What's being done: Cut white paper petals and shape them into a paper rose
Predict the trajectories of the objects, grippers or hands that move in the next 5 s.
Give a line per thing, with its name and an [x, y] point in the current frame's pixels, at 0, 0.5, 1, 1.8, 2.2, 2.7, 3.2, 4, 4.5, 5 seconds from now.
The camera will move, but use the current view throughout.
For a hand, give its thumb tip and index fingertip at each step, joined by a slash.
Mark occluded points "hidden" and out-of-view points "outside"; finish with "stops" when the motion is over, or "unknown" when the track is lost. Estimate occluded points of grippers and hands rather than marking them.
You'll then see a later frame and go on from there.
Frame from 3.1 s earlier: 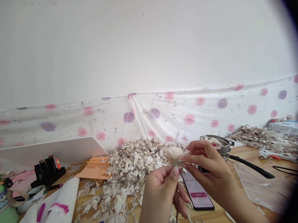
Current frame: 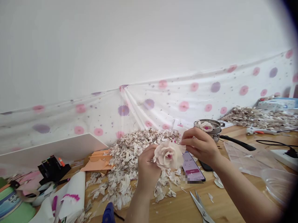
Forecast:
white paper rose with pink center: [168, 156] [156, 149] [156, 148] [163, 150] [166, 152] [164, 152] [163, 158] [169, 159] [161, 153] [173, 161]
left hand: [169, 151]/[170, 156] [158, 148]/[158, 147] [160, 151]/[157, 143] [159, 153]/[163, 148] [163, 154]/[165, 150] [162, 153]/[165, 150] [161, 154]/[162, 156] [162, 154]/[165, 158] [164, 151]/[164, 151] [173, 157]/[175, 156]
right hand: [184, 142]/[180, 145] [211, 161]/[221, 161] [161, 173]/[159, 137] [162, 160]/[162, 138] [162, 163]/[164, 140] [161, 161]/[166, 140] [179, 147]/[173, 137] [182, 151]/[176, 148] [186, 153]/[176, 141] [169, 172]/[158, 153]

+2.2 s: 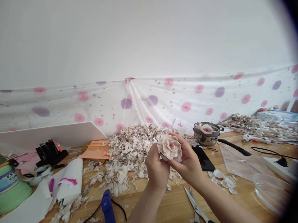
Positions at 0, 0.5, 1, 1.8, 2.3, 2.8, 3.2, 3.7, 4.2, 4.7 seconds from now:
white paper rose with pink center: [169, 147] [168, 147] [167, 152] [174, 153] [167, 147] [178, 156] [176, 152] [175, 153] [172, 152] [170, 149]
left hand: [166, 148]/[169, 145] [166, 148]/[169, 145] [166, 148]/[167, 150] [167, 148]/[170, 152] [170, 146]/[170, 145] [177, 152]/[180, 151] [174, 151]/[176, 145] [173, 156]/[176, 149] [171, 153]/[173, 153] [169, 150]/[173, 146]
right hand: [165, 157]/[170, 135] [164, 155]/[171, 136] [185, 144]/[180, 133] [188, 147]/[183, 144] [192, 149]/[184, 137] [172, 165]/[165, 147] [171, 162]/[168, 140] [170, 167]/[168, 139] [171, 167]/[169, 138] [176, 164]/[181, 127]

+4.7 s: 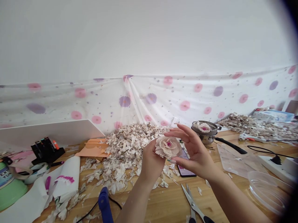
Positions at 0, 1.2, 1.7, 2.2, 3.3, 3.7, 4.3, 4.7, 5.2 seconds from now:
white paper rose with pink center: [168, 147] [159, 144] [164, 147] [170, 149] [167, 143] [164, 138] [166, 141] [167, 143] [170, 145]
left hand: [167, 149]/[171, 144] [161, 144]/[160, 138] [165, 146]/[165, 144] [169, 147]/[170, 146] [169, 145]/[167, 142] [173, 147]/[168, 140] [174, 148]/[169, 139] [174, 149]/[170, 141] [176, 152]/[174, 144]
right hand: [174, 162]/[179, 125] [177, 164]/[173, 129] [167, 146]/[162, 145] [165, 148]/[169, 153] [170, 151]/[164, 145] [182, 143]/[180, 129] [174, 154]/[175, 154] [176, 155]/[177, 156] [175, 155]/[172, 156]

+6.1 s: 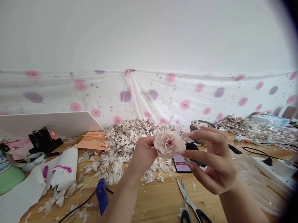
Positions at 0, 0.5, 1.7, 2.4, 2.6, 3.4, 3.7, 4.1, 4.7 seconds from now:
left hand: [172, 148]/[173, 144] [173, 146]/[171, 142] [177, 147]/[171, 141] [177, 148]/[172, 142] [177, 149]/[172, 142] [166, 145]/[168, 142] [165, 146]/[167, 143] [167, 146]/[169, 142] [167, 144]/[166, 141]
right hand: [193, 158]/[184, 156] [194, 157]/[185, 157] [189, 152]/[184, 151] [188, 155]/[183, 152] [187, 155]/[181, 152] [193, 155]/[185, 151] [190, 153]/[184, 151] [191, 154]/[184, 151] [182, 144]/[178, 145]

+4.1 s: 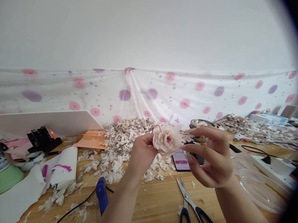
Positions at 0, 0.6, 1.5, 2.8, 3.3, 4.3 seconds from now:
white paper rose with pink center: [168, 139] [163, 140] [162, 147] [105, 126] [90, 129] [63, 132]
left hand: [167, 144]/[169, 141] [167, 142]/[166, 140] [166, 147]/[161, 152] [119, 129]/[107, 121] [101, 126]/[97, 123] [84, 131]/[67, 127]
right hand: [191, 153]/[184, 150] [182, 143]/[178, 144] [178, 163]/[174, 160] [173, 138]/[171, 140] [148, 134]/[148, 131] [158, 133]/[159, 132]

